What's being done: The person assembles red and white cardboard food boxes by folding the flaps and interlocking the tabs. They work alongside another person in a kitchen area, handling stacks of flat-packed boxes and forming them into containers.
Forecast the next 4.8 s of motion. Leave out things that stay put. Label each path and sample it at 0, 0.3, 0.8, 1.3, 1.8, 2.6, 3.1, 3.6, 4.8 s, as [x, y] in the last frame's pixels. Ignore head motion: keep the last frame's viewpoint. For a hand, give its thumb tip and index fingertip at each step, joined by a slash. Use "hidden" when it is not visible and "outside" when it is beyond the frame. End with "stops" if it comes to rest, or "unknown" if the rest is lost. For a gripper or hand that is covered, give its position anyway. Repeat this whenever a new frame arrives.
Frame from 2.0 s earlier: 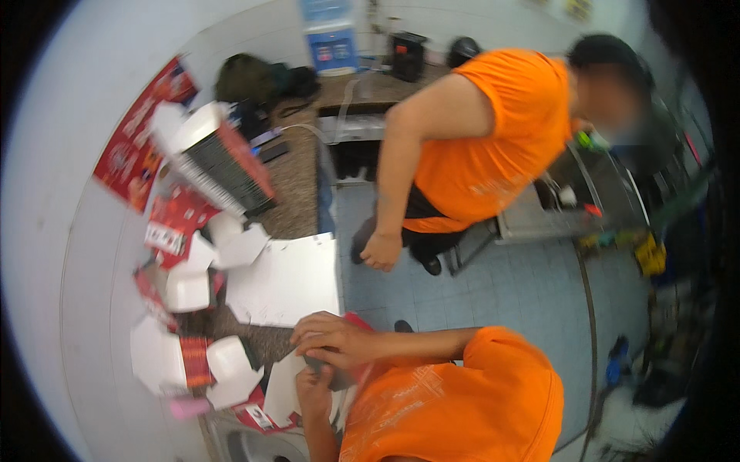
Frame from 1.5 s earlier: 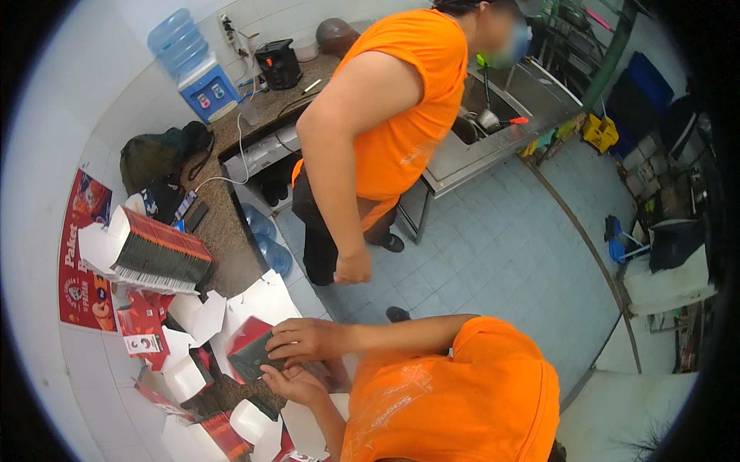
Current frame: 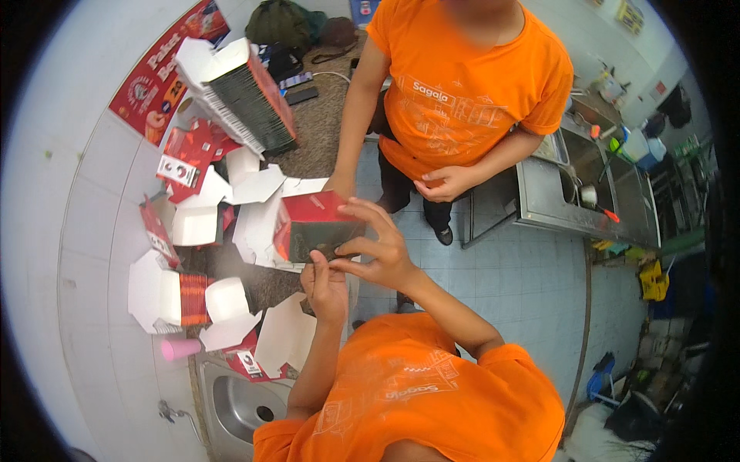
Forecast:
red and white cardboard food box: [314, 229] [336, 273] [344, 275] [305, 306] [264, 284] [262, 278] [264, 281] [258, 289] [304, 338]
left hand: [309, 255]/[331, 247] [261, 285]/[281, 265] [336, 315]/[333, 288] [280, 327]/[278, 296] [261, 323]/[238, 293] [246, 327]/[236, 306] [257, 320]/[254, 303] [258, 321]/[253, 299] [271, 366]/[272, 366]
right hand: [338, 263]/[344, 248] [359, 248]/[359, 221] [362, 241]/[349, 234] [337, 250]/[335, 230] [304, 315]/[308, 245] [269, 285]/[255, 256] [281, 281]/[266, 252] [280, 290]/[263, 261] [315, 325]/[313, 298]

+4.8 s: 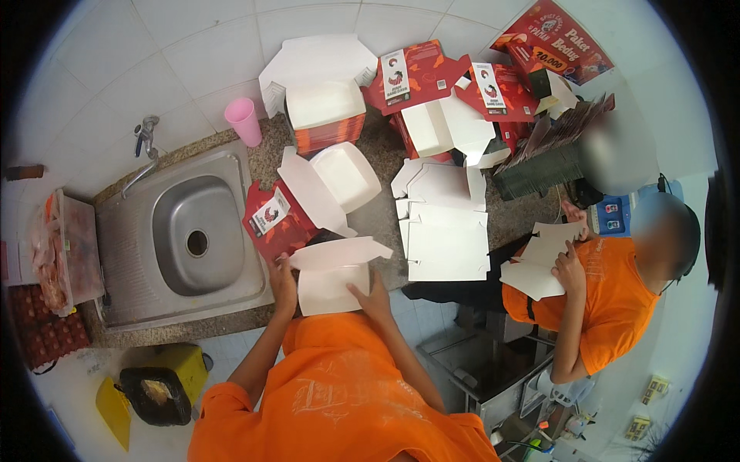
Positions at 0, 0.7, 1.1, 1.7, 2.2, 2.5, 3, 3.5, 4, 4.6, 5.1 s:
red and white cardboard food box: [333, 280] [516, 73] [435, 139] [388, 238] [521, 126] [526, 94] [487, 39] [421, 124] stops
red and white cardboard box blank: [446, 231] [446, 231] [446, 231] [446, 231] [446, 231] [446, 231] [446, 231] [446, 231] [441, 235] [430, 240] [404, 254]
left hand: [284, 255]/[277, 250] [289, 232]/[287, 223] [306, 247]/[309, 245] [341, 225]/[344, 235] [323, 233]/[331, 243] [313, 236]/[320, 242] [313, 228]/[319, 236] [324, 241]/[329, 246] [403, 248]/[400, 246] [395, 247]/[393, 245] [393, 267]/[399, 259]
right hand: [352, 286]/[374, 268] [534, 100]/[523, 100] [400, 268]/[402, 262] [414, 252]/[421, 237] [542, 169]/[537, 168] [531, 113]/[528, 111] [456, 73]/[468, 66] [409, 248]/[428, 230] [411, 269]/[417, 262] [403, 291]/[405, 290] [445, 293]/[455, 288]

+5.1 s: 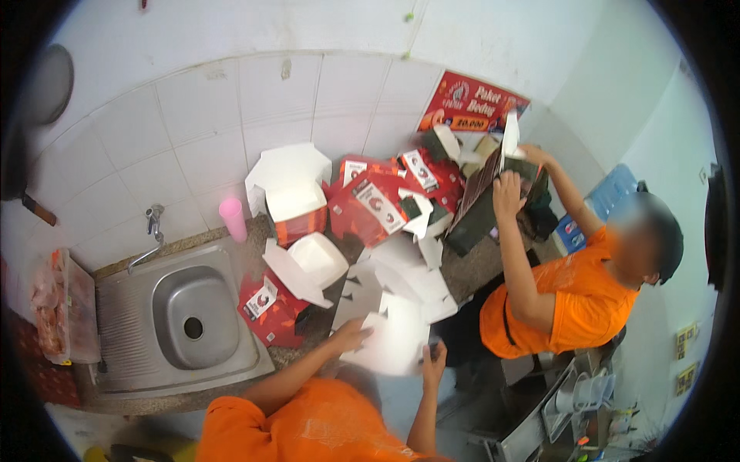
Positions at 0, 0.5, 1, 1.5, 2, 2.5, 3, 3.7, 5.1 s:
red and white cardboard box blank: [384, 326] [406, 300] [386, 305] [388, 288] [407, 321] [378, 366] [382, 360] [377, 352] [387, 373]
left hand: [371, 330]/[376, 324] [411, 326]/[392, 292] [406, 306]/[409, 305] [393, 301]/[396, 317] [390, 322]/[391, 323] [360, 354]/[368, 352] [361, 338]/[367, 329] [343, 359]/[340, 358] [370, 370]/[364, 374]
right hand: [427, 348]/[436, 342] [373, 348]/[392, 318] [421, 357]/[432, 335] [404, 343]/[412, 325] [417, 344]/[415, 326] [374, 372]/[378, 359] [355, 381]/[368, 353] [396, 346]/[407, 335] [377, 354]/[376, 349]

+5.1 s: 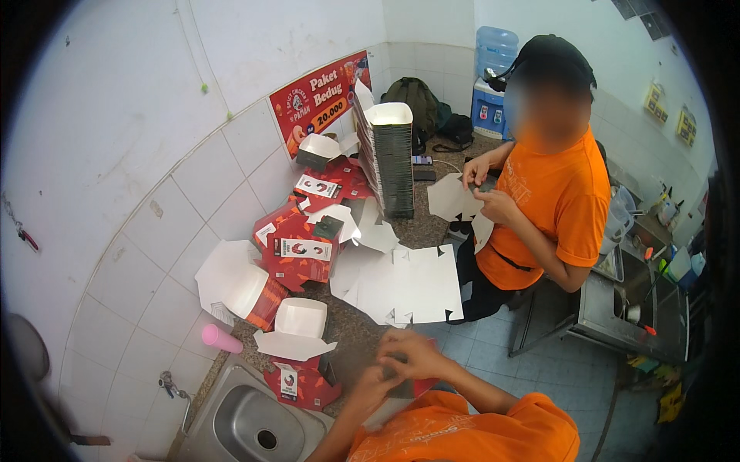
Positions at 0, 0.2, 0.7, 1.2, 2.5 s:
red and white cardboard box blank: [391, 372] [379, 363] [359, 336] [354, 335] [355, 354]
left hand: [399, 371]/[399, 376] [379, 349]/[381, 348] [362, 328]/[371, 342] [365, 333]/[379, 346] [368, 348]/[373, 356]
right hand: [386, 357]/[382, 354] [396, 345]/[395, 337] [386, 348]/[382, 329] [379, 343]/[384, 331] [380, 359]/[376, 342]

